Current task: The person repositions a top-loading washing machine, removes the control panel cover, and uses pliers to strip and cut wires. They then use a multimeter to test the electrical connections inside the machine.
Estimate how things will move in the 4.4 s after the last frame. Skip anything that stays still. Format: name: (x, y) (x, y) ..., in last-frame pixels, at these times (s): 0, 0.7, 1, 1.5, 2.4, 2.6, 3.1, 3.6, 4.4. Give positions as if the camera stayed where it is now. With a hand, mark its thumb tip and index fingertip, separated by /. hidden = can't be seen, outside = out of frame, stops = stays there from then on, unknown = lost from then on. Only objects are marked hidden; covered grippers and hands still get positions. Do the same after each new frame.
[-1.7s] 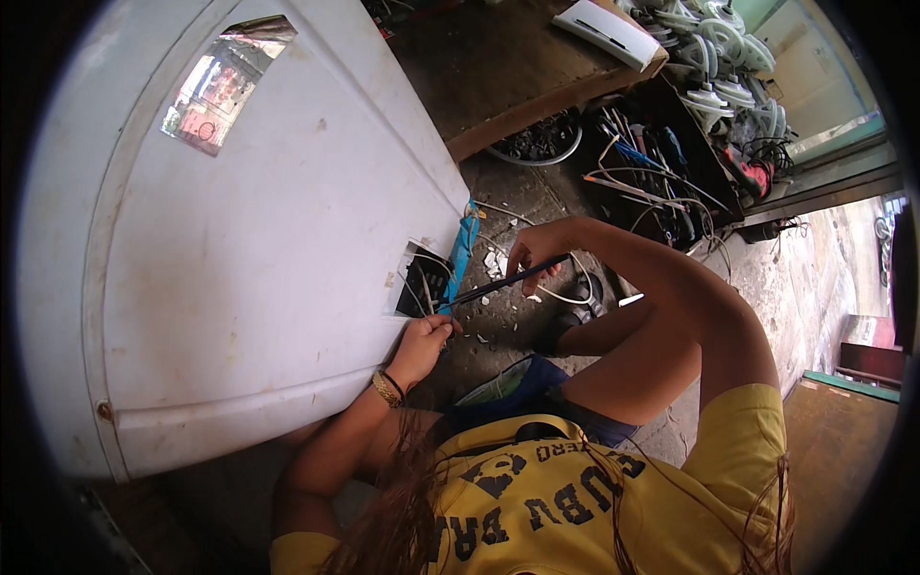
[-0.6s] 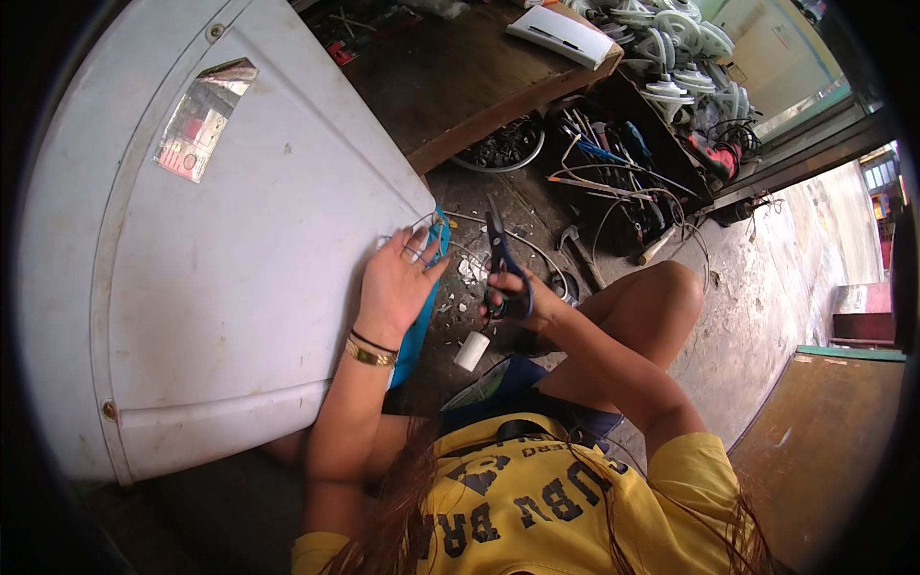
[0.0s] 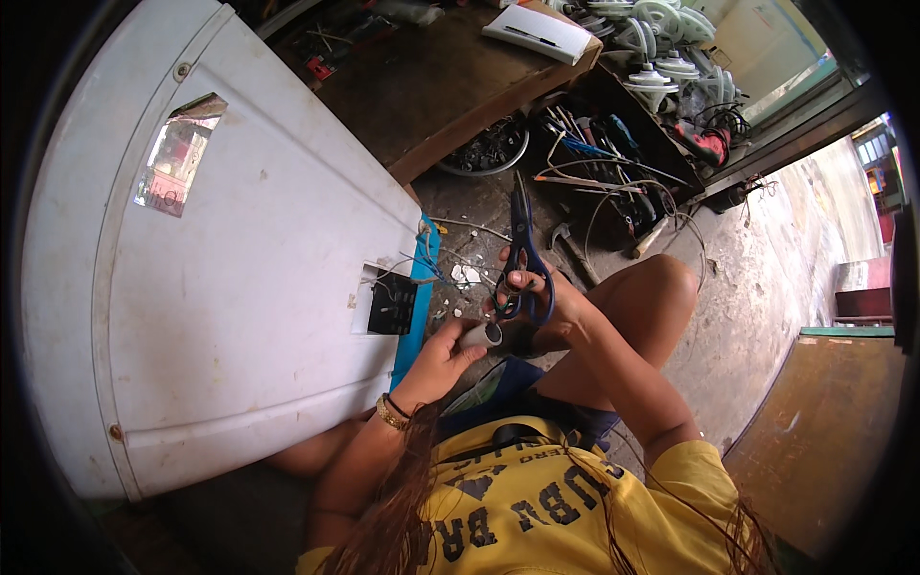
blue-handled scissors: (523, 252) (493, 297) (516, 281) (547, 262) (528, 257) (530, 250) (531, 273) stops
white cylindrical capacitor: (480, 336) (510, 388) hidden hidden hidden hidden hidden (506, 243) (469, 259)
bundle of washing machine wires: (446, 280) (431, 315) (439, 297) (450, 280) (491, 285) (464, 274) (467, 278) (467, 301) (439, 320)
left hand: (483, 349)/(480, 322) (503, 396)/(509, 373) (482, 356)/(481, 332) (381, 285)/(398, 293) (475, 304)/(489, 267) (459, 277)/(466, 267) (462, 265)/(465, 256) (469, 317)/(467, 321) (436, 340)/(439, 343)
right hand: (508, 274)/(501, 259) (485, 332)/(484, 313) (503, 326)/(501, 299) (527, 292)/(532, 267) (519, 308)/(507, 274) (507, 288)/(503, 261) (477, 281)/(469, 305) (483, 228)/(477, 247) (447, 252)/(448, 268)

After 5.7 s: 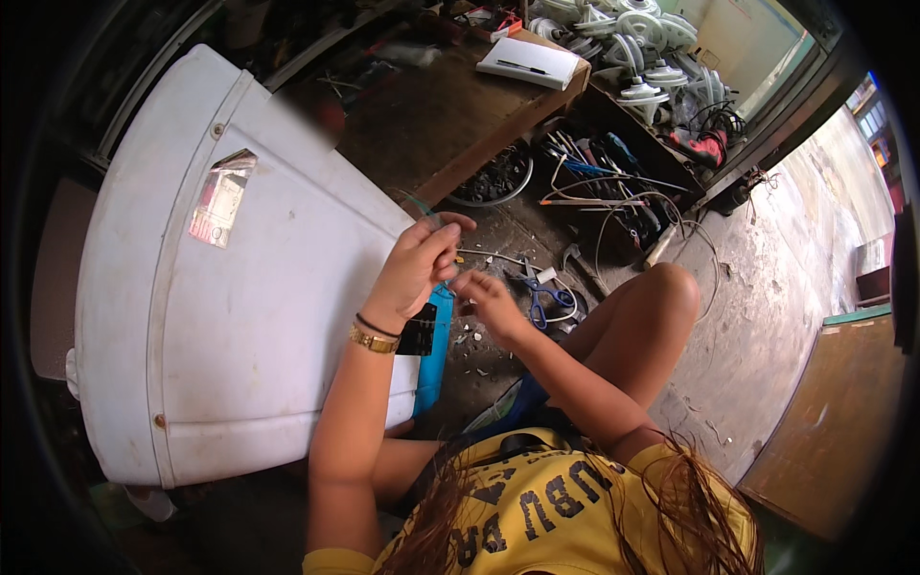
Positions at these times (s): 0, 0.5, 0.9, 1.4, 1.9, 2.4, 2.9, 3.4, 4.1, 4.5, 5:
blue-handled scissors: (536, 292) (536, 292) (536, 292) (536, 292) (531, 284) (523, 293) (473, 222) (520, 221) (497, 277) (501, 280) (506, 285)
bundle of washing machine wires: (436, 230) (435, 256) (449, 260) (451, 273) (434, 300) (429, 272) (436, 271) (434, 271) (440, 274) (444, 280) (452, 281)
left hand: (455, 231)/(469, 229) (447, 238)/(462, 257) (469, 252)/(475, 280) (477, 260)/(479, 269) (458, 293)/(461, 294) (456, 268)/(457, 263) (462, 267)/(460, 264) (462, 265)/(462, 266) (468, 271)/(465, 267) (466, 276)/(462, 270) (470, 272)/(471, 267)
right hand: (459, 282)/(453, 285) (454, 264)/(448, 265) (478, 260)/(470, 247) (503, 230)/(499, 242) (542, 302)/(547, 292) (531, 306)/(531, 301) (477, 272)/(492, 225) (509, 277)/(515, 242) (521, 314)/(526, 274) (526, 317)/(529, 279) (532, 321)/(533, 284)

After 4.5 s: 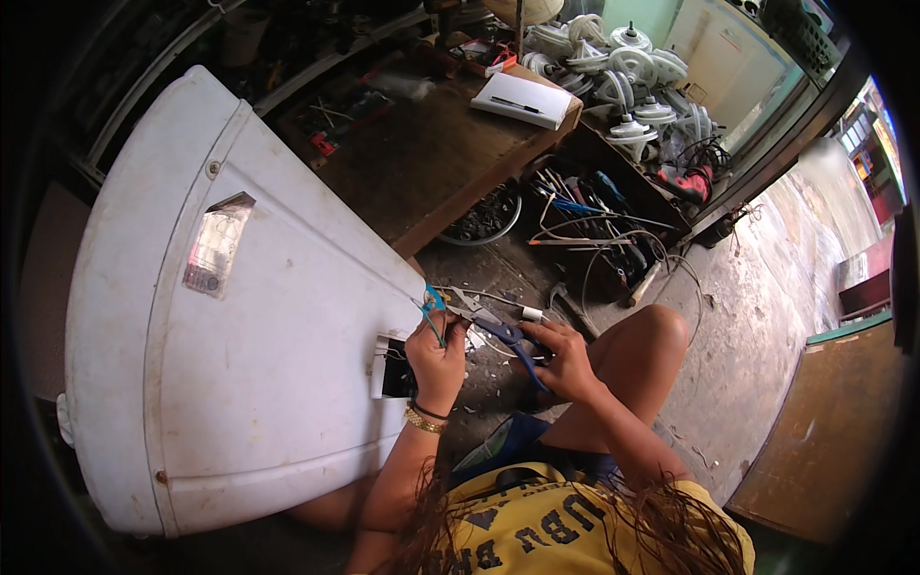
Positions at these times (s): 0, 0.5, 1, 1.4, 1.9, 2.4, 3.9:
blue-handled scissors: (497, 328) (501, 332) (505, 329) (501, 314) (524, 305) (526, 320) (526, 320)
bundle of washing machine wires: (440, 326) (448, 329) (454, 315) (453, 284) (462, 277) (438, 309) (428, 370)
multimeter in orange box: (489, 59) (489, 59) (489, 59) (489, 59) (489, 59) (489, 59) (480, 232)
left hand: (462, 322)/(458, 317) (466, 319)/(467, 315) (472, 311)/(470, 316) (477, 281)/(484, 285) (478, 274)/(487, 277) (442, 312)/(447, 311) (470, 264)/(467, 249)
right hand: (520, 362)/(524, 325) (526, 366)/(527, 330) (515, 369)/(524, 329) (501, 362)/(491, 340) (546, 315)/(545, 306) (479, 140)/(486, 140) (518, 290)/(529, 276)

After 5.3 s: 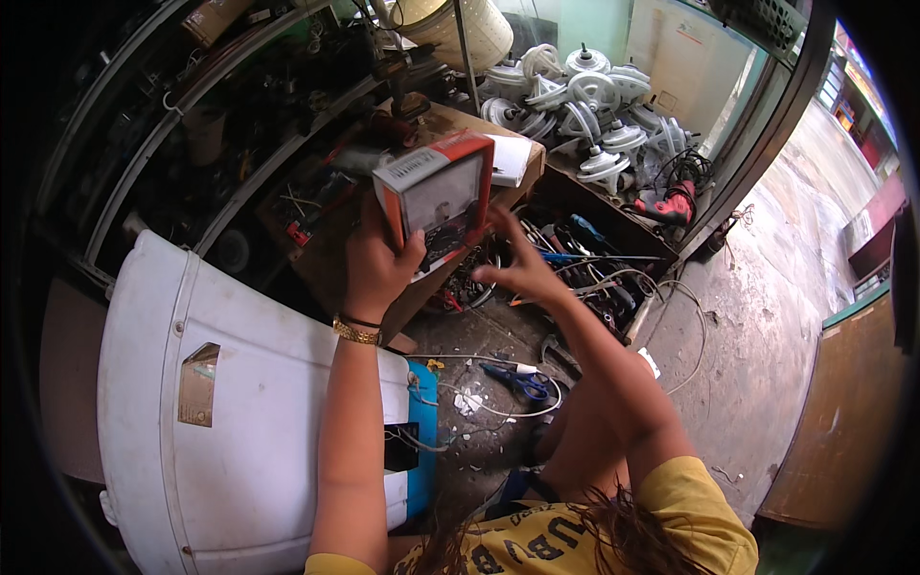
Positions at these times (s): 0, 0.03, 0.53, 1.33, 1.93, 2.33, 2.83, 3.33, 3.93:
multimeter in orange box: (438, 201) (436, 201) (409, 244) (392, 247) (409, 253) (401, 250) (391, 250) stops
red test probe with lead: hidden hidden (567, 360) (581, 356) (470, 336) (470, 336) (435, 313) (448, 332) (508, 373)
left hand: (420, 231)/(390, 186) (415, 226)/(387, 185) (390, 246)/(392, 253) (393, 273)/(384, 270) (392, 278)/(389, 267) (393, 280)/(391, 271) (394, 274)/(394, 270) stops
right hand: (474, 262)/(487, 218) (473, 269)/(481, 230) (534, 324)/(526, 320) (548, 295)/(543, 275) (460, 300)/(466, 260) (430, 279)/(436, 256) (422, 272)/(432, 250) (428, 273)/(429, 257) (534, 341)/(525, 320)

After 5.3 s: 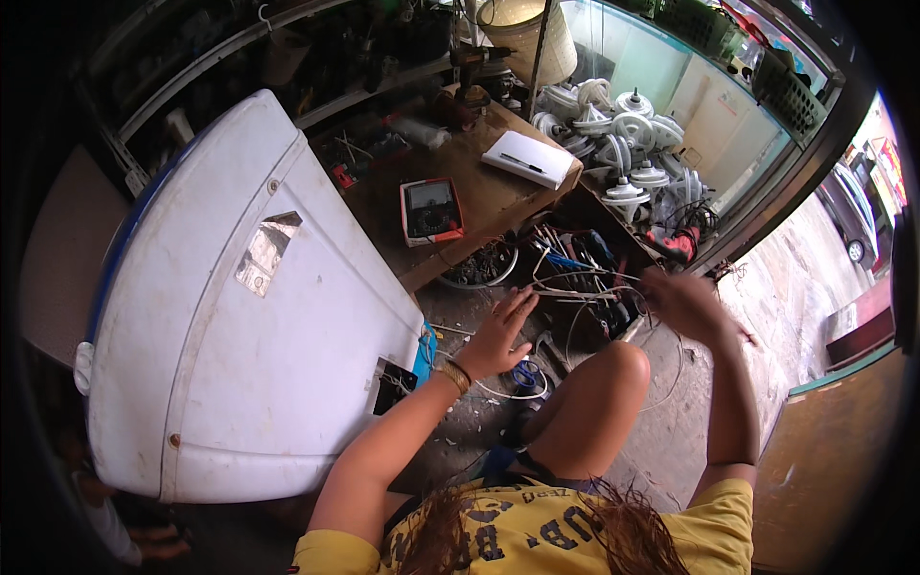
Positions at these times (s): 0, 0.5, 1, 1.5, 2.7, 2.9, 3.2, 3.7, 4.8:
red test probe with lead: (622, 269) (548, 352) (537, 361) (544, 336) (667, 345) (691, 367) (674, 377) (520, 326) (545, 319)
black test probe with lead: hidden (522, 368) (514, 360) (509, 337) hidden hidden hidden (501, 321) (628, 321)
left hand: (526, 341)/(529, 297) (519, 379)/(533, 386) (500, 368)/(514, 357) (499, 353)/(505, 351) (483, 350)/(462, 334) (492, 335)/(489, 333) (499, 307)/(516, 301) (492, 291)/(510, 290) (452, 232)/(468, 239)
right hand: (652, 305)/(651, 294) (551, 364)/(554, 354) (554, 360)/(549, 365) (567, 335)/(566, 325) (680, 298)/(668, 291) (711, 318)/(702, 313) (684, 321)/(676, 321) (511, 329)/(512, 329) (639, 299)/(627, 308)

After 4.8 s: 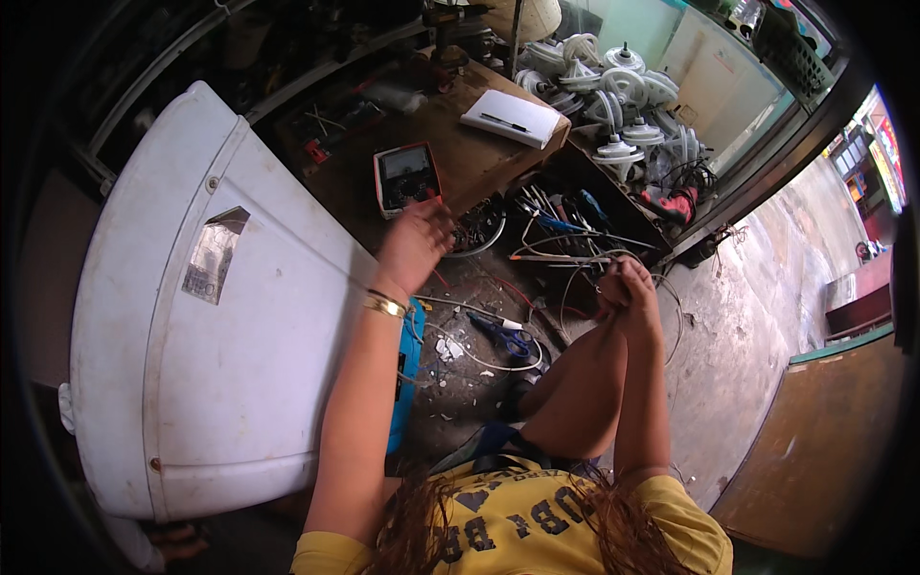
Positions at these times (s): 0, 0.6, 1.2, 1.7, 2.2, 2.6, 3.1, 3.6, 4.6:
red test probe with lead: (515, 293) (536, 351) (500, 203) (484, 306) (454, 308) (464, 333) (448, 337) (477, 326) (530, 263)
black test probe with lead: (611, 287) (618, 276) (554, 319) (487, 332) (474, 326) (487, 318) (501, 326) (473, 337) (434, 310)
left hand: (411, 203)/(429, 208) (545, 356)/(556, 344) (516, 195)/(522, 202) (506, 310)/(509, 297) (480, 315)/(488, 286) (481, 327)/(493, 296) (468, 325)/(472, 324) (475, 346)/(470, 314) (437, 322)/(443, 314)
right hand: (622, 262)/(609, 272) (641, 248)/(628, 241) (571, 293)/(557, 284) (507, 336)/(520, 326) (499, 323)/(511, 311) (508, 308)/(519, 295) (515, 328)/(504, 316) (502, 338)/(487, 322) (578, 258)/(563, 243)

